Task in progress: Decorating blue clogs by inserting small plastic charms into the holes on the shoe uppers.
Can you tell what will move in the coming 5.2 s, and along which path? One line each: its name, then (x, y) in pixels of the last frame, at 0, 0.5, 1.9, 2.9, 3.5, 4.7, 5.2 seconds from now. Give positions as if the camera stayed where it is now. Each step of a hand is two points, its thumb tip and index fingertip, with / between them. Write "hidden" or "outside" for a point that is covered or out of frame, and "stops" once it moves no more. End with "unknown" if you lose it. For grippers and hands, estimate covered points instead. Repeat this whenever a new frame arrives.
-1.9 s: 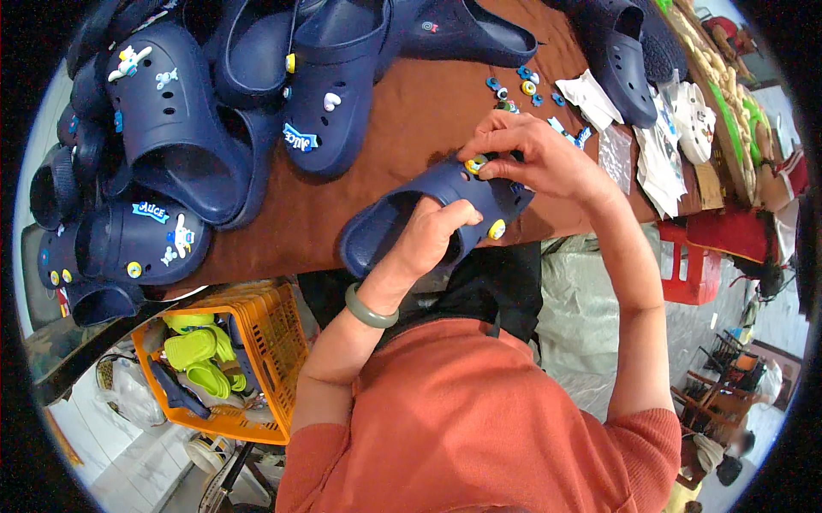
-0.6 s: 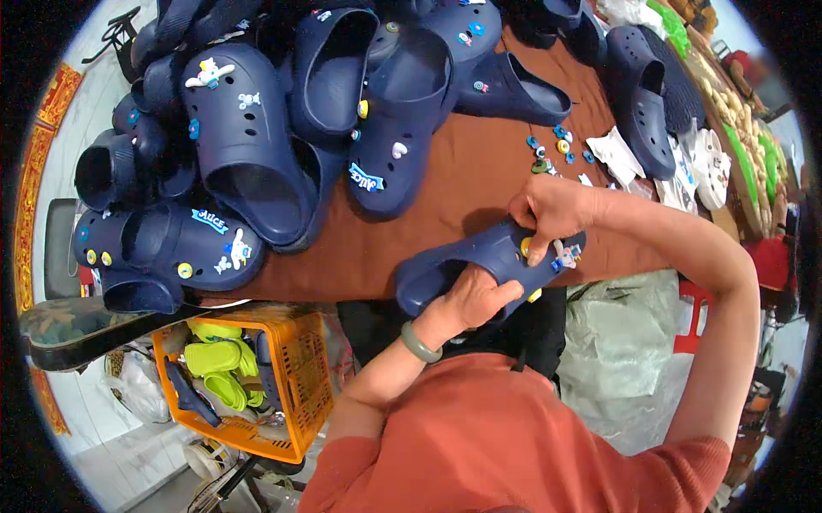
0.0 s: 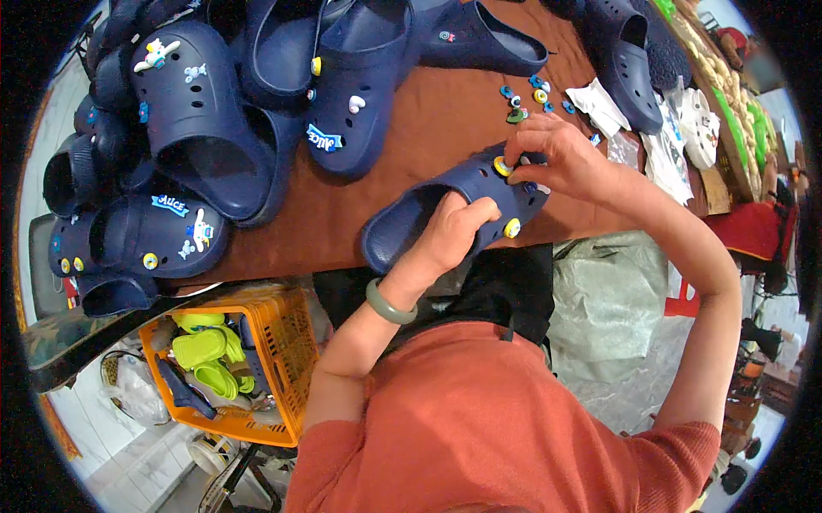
round yellow charm: (502, 165) (506, 153) (503, 151) (506, 175) (512, 202) (501, 187) (503, 156)
left hand: (491, 209)/(501, 197) (490, 196)/(493, 201) (502, 204)/(494, 203) (503, 219)/(500, 217) (511, 238)/(520, 203) (496, 224)/(502, 188) (492, 192)/(501, 190)
right hand: (519, 181)/(517, 160) (514, 164)/(502, 150) (503, 147)/(505, 147) (508, 180)/(509, 162) (525, 212)/(515, 180) (504, 200)/(514, 173) (508, 168)/(506, 152)

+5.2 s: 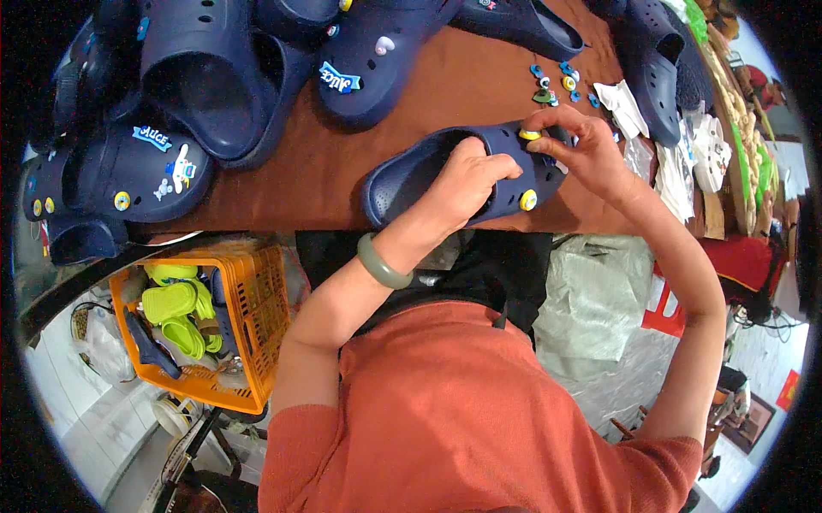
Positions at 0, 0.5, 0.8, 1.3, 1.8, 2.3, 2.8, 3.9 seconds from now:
navy blue clog: (462, 174) (461, 174) (464, 173) (463, 175) (471, 174) (470, 171) outside outside
round yellow charm: (529, 133) (527, 132) (530, 138) (524, 141) (520, 137) (519, 137) hidden outside
left hand: (515, 167)/(524, 167) (523, 165)/(534, 164) (524, 173)/(532, 169) (516, 174)/(531, 153) (516, 175)/(530, 157) (511, 177)/(501, 164) outside (511, 102)/(527, 41)
right hand: (532, 147)/(533, 130) (540, 143)/(533, 124) (550, 154)/(541, 134) (554, 168)/(530, 139) (529, 147)/(528, 132) (564, 103)/(557, 103) (561, 111)/(560, 113) (571, 105)/(580, 101)

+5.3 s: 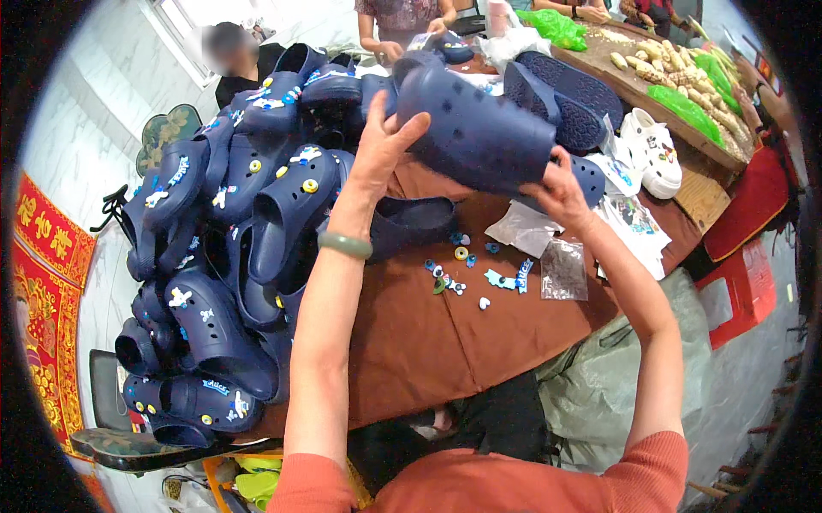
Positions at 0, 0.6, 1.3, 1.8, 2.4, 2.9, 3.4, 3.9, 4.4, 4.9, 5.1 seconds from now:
navy blue clog: (478, 132) (380, 206) (415, 404) (400, 345) (405, 326) (413, 346) (422, 345) (426, 343) (427, 344) (412, 345) (411, 344)
navy blue clog: (578, 182) (553, 189) (516, 185) stops
blue Alice banner charm: (501, 280) (501, 280) (501, 280) (501, 280) (491, 274) (428, 300) (424, 300) (436, 310) (421, 304) stops
left hand: (426, 112)/(398, 92) (314, 229)/(294, 190) (314, 366)/(325, 344) (358, 378)/(358, 335) (352, 336)/(382, 326) (389, 350)/(405, 337) (394, 354)/(410, 343) (397, 353)/(415, 346) (398, 353)/(415, 348) (395, 352)/(408, 361) (386, 352)/(402, 350)
right hand: (523, 191)/(522, 180) (525, 179)/(503, 169) (482, 433)/(452, 390) (445, 402)/(437, 387) (488, 282)/(500, 270) (437, 305)/(430, 298) (453, 301)/(432, 298) (456, 297)/(440, 297) (470, 319)/(433, 298) (438, 323)/(438, 315) (440, 327)/(435, 311)

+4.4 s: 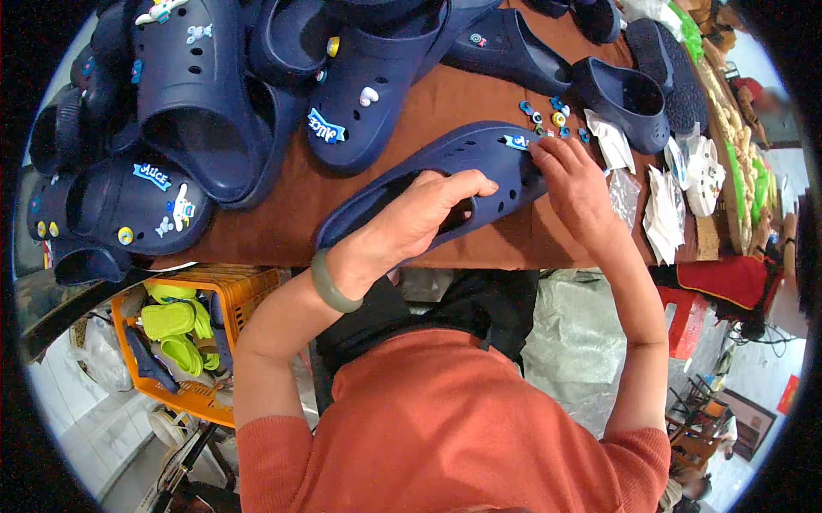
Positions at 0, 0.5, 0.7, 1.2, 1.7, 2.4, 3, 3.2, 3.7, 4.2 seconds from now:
navy blue clog: (443, 186) (441, 177) (456, 179) (468, 188) (459, 184) (459, 179) (461, 177) (463, 176) (461, 176) (456, 176)
blue Alice banner charm: (519, 142) (519, 139) (520, 139) (534, 143) (531, 143) (536, 143) (534, 142) (537, 142) (535, 142) (530, 140)
white heart charm: (566, 180) (566, 180) (566, 180) (562, 179) (551, 180) (519, 174) (516, 175) (514, 174) (510, 173) (517, 170)
left hand: (482, 185)/(498, 189) (487, 183)/(495, 202) (470, 178)/(484, 185) (459, 173)/(476, 170) (450, 176)/(471, 171) (472, 188)/(489, 181) (461, 186)/(487, 186) (462, 189)/(490, 185) (463, 189)/(487, 185) (459, 187)/(474, 187)
right hand: (553, 187)/(536, 144) (522, 173)/(526, 164) (521, 179)/(525, 159) (567, 195)/(572, 183) (550, 188)/(554, 178) (537, 194)/(529, 174) (530, 202)/(523, 174) (534, 205)/(522, 175) (526, 208)/(517, 173) (552, 162)/(549, 141)

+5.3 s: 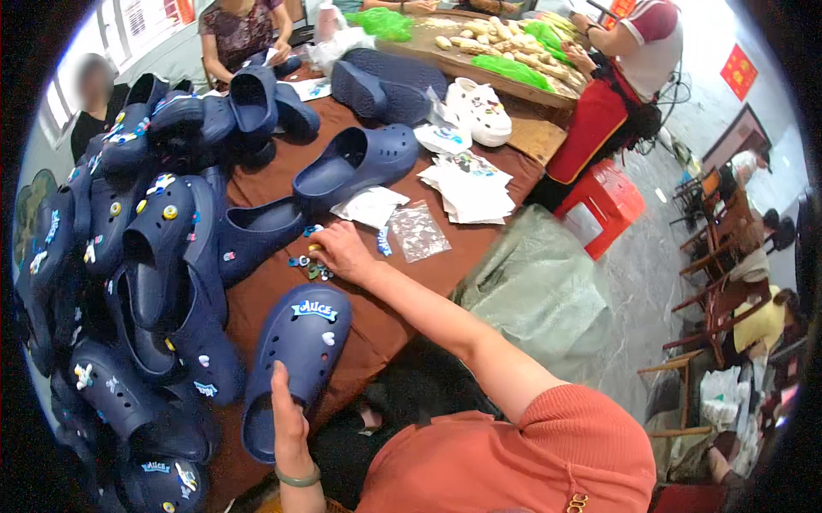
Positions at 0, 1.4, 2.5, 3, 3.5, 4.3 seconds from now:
navy blue clog: (295, 366) (300, 394) (288, 390) (293, 383) (283, 379) (283, 374)
blue Alice banner charm: (315, 309) (355, 328) (345, 339) (369, 341) (359, 345) hidden
white heart charm: (327, 337) (355, 349) (345, 368) (361, 362) (350, 363) (355, 356)
round yellow charm: (315, 248) (306, 367) (312, 364) (310, 366) (303, 361) (312, 351)
left hand: (287, 367)/(293, 351) (368, 402)/(359, 398) (332, 384)/(316, 356) (324, 372)/(309, 356) (317, 369)/(300, 347) (331, 360)/(306, 337)
right hand: (314, 254)/(312, 242) (317, 365)/(309, 358) (319, 358)/(287, 333) (319, 359)/(293, 342) (313, 354)/(297, 338) (323, 341)/(270, 329)

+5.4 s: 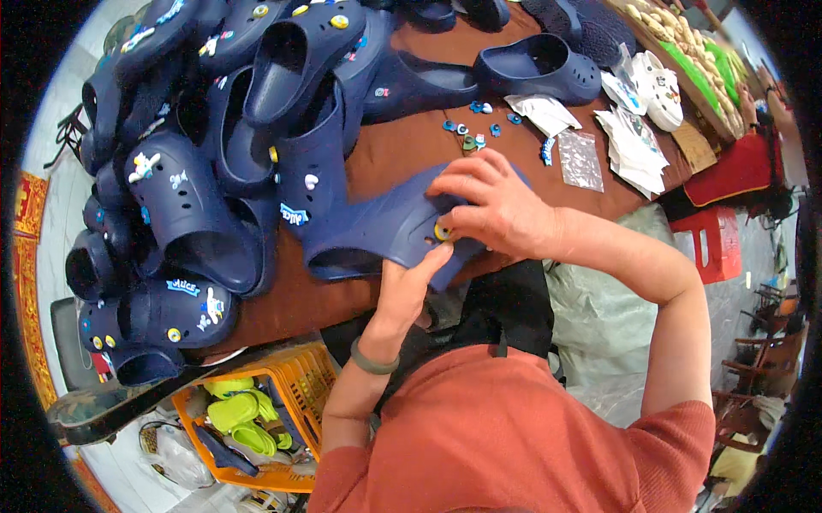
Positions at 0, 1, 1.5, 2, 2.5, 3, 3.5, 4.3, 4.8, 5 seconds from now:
navy blue clog: (405, 231) (413, 230) (429, 229) (395, 241) (414, 235) (420, 259) (152, 327) (93, 231) (90, 221) (91, 228)
blue Alice banner charm: hidden (500, 234) (491, 207) (480, 178) (483, 181) (506, 213) (171, 410) (98, 146) (104, 145) (103, 159)
white heart charm: hidden (482, 250) hidden hidden hidden (510, 242) (188, 412) (102, 171) (111, 173) (108, 187)
round yellow charm: (442, 231) (424, 228) (426, 218) (421, 205) (423, 193) (438, 213) (118, 361) (70, 185) (71, 185) (70, 195)
left hand: (447, 248)/(434, 211) (419, 229)/(408, 205) (407, 218)/(421, 207) (401, 202)/(421, 192) (444, 268)/(422, 264) (463, 284)/(441, 280) (190, 398)/(188, 404) (127, 242)/(123, 241) (132, 225)/(132, 220) (131, 228)/(129, 220)
right hand: (463, 237)/(454, 223) (456, 204)/(462, 180) (473, 247)/(476, 212) (434, 231)/(431, 197) (522, 278)/(498, 306) unknown

